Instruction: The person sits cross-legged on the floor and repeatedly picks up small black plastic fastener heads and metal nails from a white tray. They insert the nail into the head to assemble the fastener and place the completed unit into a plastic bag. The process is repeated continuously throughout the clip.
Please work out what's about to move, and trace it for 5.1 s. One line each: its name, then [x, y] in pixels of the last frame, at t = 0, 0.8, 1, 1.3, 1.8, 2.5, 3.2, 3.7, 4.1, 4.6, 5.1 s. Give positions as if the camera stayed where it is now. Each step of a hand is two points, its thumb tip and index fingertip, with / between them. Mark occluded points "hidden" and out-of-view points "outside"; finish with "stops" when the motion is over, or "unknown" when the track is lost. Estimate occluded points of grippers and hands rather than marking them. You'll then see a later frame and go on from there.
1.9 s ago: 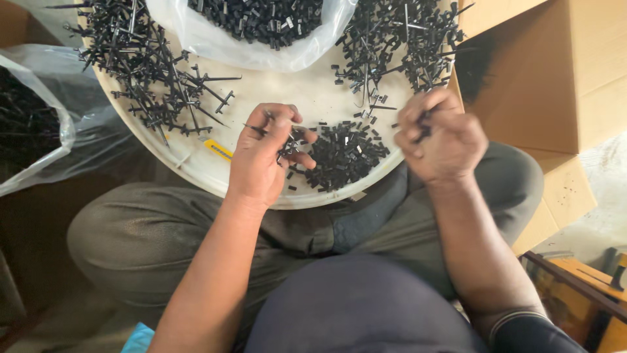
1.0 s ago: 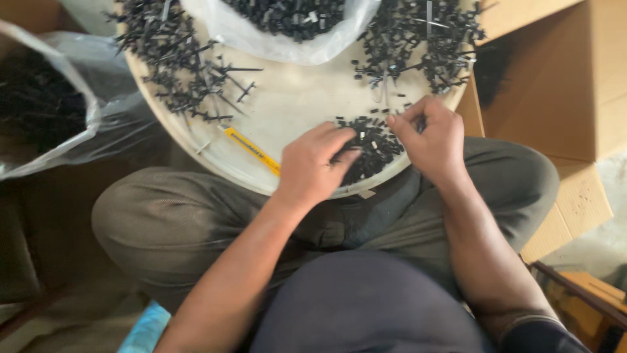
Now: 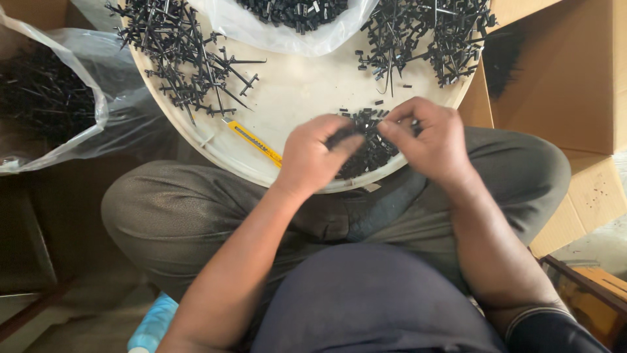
bunch of black plastic sprues: [338, 137] [336, 133] [339, 136] [351, 147] [347, 139] [348, 146] [327, 127] [348, 143] [341, 140] [327, 133] [317, 135]
handful of small black plastic pieces: [415, 127] [394, 131] [391, 132] hidden hidden hidden [382, 140] [387, 131] [389, 138] [402, 126] [416, 114]
black plastic sprue: [372, 123] [362, 121] [357, 125] hidden hidden hidden hidden hidden hidden hidden hidden
left hand: [359, 140]/[353, 127] [354, 125]/[343, 130] [357, 132]/[347, 133] [362, 136]/[354, 134] [355, 134]/[347, 134] [353, 148]/[343, 145] [345, 119]/[333, 131] [361, 139]/[355, 133] [356, 130]/[349, 126] [339, 133]/[336, 141] [317, 118]/[321, 108]
right hand: [386, 125]/[394, 120] [369, 131]/[371, 114] [369, 130]/[368, 123] [382, 110]/[384, 123] [357, 138]/[365, 146] [359, 156]/[367, 150] [381, 132]/[371, 126] [367, 129]/[374, 128] [387, 116]/[385, 123] [353, 148]/[359, 146] [425, 97]/[417, 97]

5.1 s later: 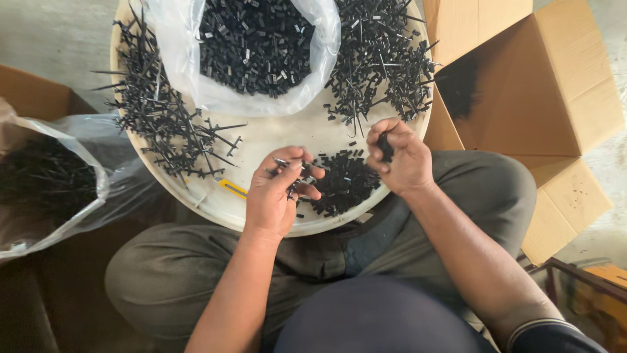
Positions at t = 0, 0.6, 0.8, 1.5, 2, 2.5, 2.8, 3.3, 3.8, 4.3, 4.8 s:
bunch of black plastic sprues: [297, 178] [324, 173] [326, 187] [321, 188] [317, 177] [311, 171] [316, 180] [299, 167] [319, 181] [310, 169] [331, 186]
handful of small black plastic pieces: [385, 147] [368, 183] [362, 194] hidden hidden [364, 177] [365, 175] [366, 171] [361, 176] [357, 162] hidden
black plastic sprue: hidden [331, 141] [336, 176] [344, 180] [337, 165] [331, 159] [334, 167] hidden hidden hidden hidden
left hand: [295, 164]/[298, 154] [326, 174]/[325, 160] [322, 189]/[333, 163] [343, 191]/[340, 185] [336, 173]/[331, 170] [330, 168]/[324, 162] [331, 168]/[323, 165] [316, 160]/[318, 161] [340, 182]/[338, 179] [324, 164]/[320, 164] [338, 177]/[335, 170]
right hand: [391, 132]/[383, 133] [349, 160]/[352, 166] [344, 176]/[346, 182] [350, 170]/[345, 171] [344, 162]/[353, 164] [353, 158]/[350, 162] [337, 177]/[343, 179] [357, 157]/[355, 161] [354, 156]/[348, 164] [343, 171]/[343, 160] [350, 152]/[351, 161]

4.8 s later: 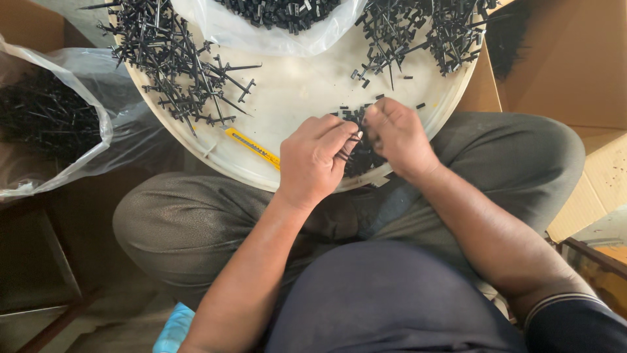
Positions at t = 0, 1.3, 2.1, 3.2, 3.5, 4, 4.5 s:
bunch of black plastic sprues: [347, 147] [309, 113] [327, 132] [326, 135] [331, 136] [321, 122] [326, 135]
black plastic sprue: [362, 76] [362, 76] [349, 89] [350, 117] [350, 121] hidden hidden
left hand: [356, 137]/[353, 129] [323, 110]/[316, 124] [341, 132]/[333, 119] [344, 122]/[338, 122] [344, 119]/[337, 121] [338, 113]/[334, 119] [336, 117]/[328, 116]
right hand: [369, 111]/[369, 121] [356, 134]/[362, 130] [359, 93]/[361, 84] [381, 101]/[373, 106] [354, 130]/[363, 129] [356, 129]/[366, 123] [382, 114]/[371, 99]

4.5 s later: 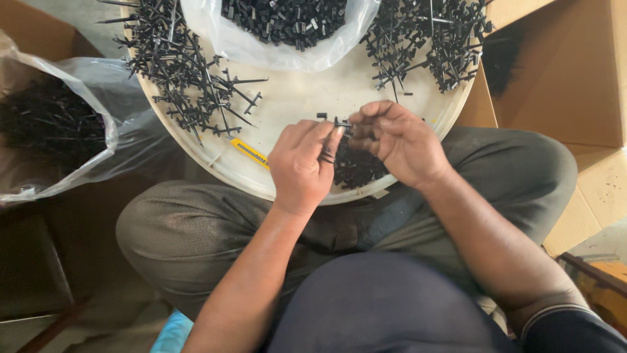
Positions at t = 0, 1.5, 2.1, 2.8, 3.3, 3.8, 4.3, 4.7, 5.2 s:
bunch of black plastic sprues: [328, 145] [266, 115] [200, 116] [222, 109] [335, 150] [321, 134] [297, 127] [303, 129] [309, 134]
left hand: [338, 128]/[331, 126] [266, 102]/[273, 102] [187, 95]/[200, 90] [231, 90]/[242, 91] [348, 134]/[339, 131] [338, 126]/[329, 137] [314, 116]/[315, 122] [324, 119]/[322, 128] [327, 125]/[332, 126]
right hand: [381, 126]/[371, 112] [374, 124]/[382, 111] [319, 127]/[301, 115] [289, 145]/[287, 137] [370, 143]/[361, 137] [356, 152]/[362, 144] [364, 141]/[362, 143] [369, 143]/[358, 146] [382, 134]/[367, 124]

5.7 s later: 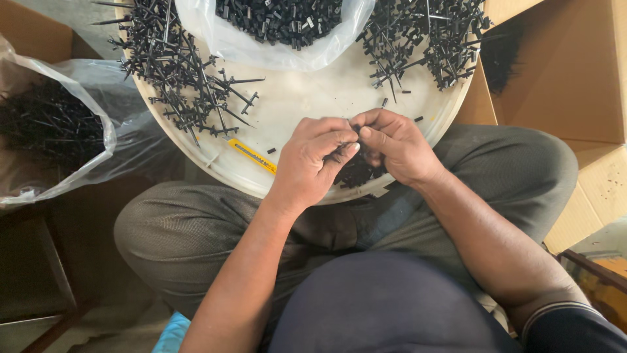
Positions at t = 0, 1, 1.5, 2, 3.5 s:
bunch of black plastic sprues: [336, 152] [342, 150] [333, 142] [274, 117] hidden
left hand: [354, 147]/[353, 137] [345, 142]/[347, 135] [343, 136]/[342, 128] [276, 106]/[277, 110] [316, 194]/[309, 184]
right hand: [366, 130]/[356, 125] [365, 119]/[365, 131] [365, 125]/[358, 135] [365, 137]/[371, 136] [396, 105]/[405, 55]

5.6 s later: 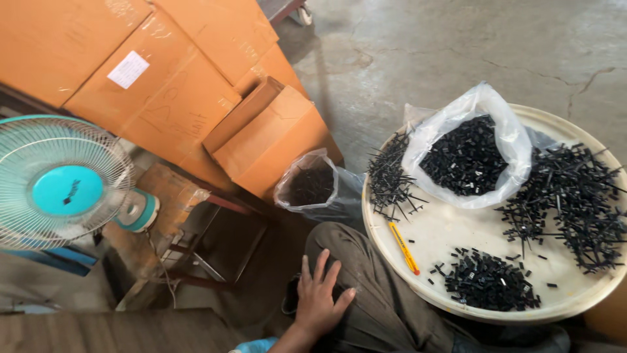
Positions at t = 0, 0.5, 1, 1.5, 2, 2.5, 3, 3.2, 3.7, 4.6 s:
black plastic sprue: hidden hidden hidden hidden hidden [498, 240] [486, 245] [482, 244] [471, 241] [474, 237]
left hand: [350, 293]/[336, 264] [331, 265]/[316, 236] [323, 232]/[312, 216] [445, 229]/[445, 215] [468, 245]/[466, 234] [464, 244]/[462, 230] [473, 254]/[473, 233] [472, 263]/[471, 252] [465, 229]/[462, 231] [469, 237]/[469, 231]

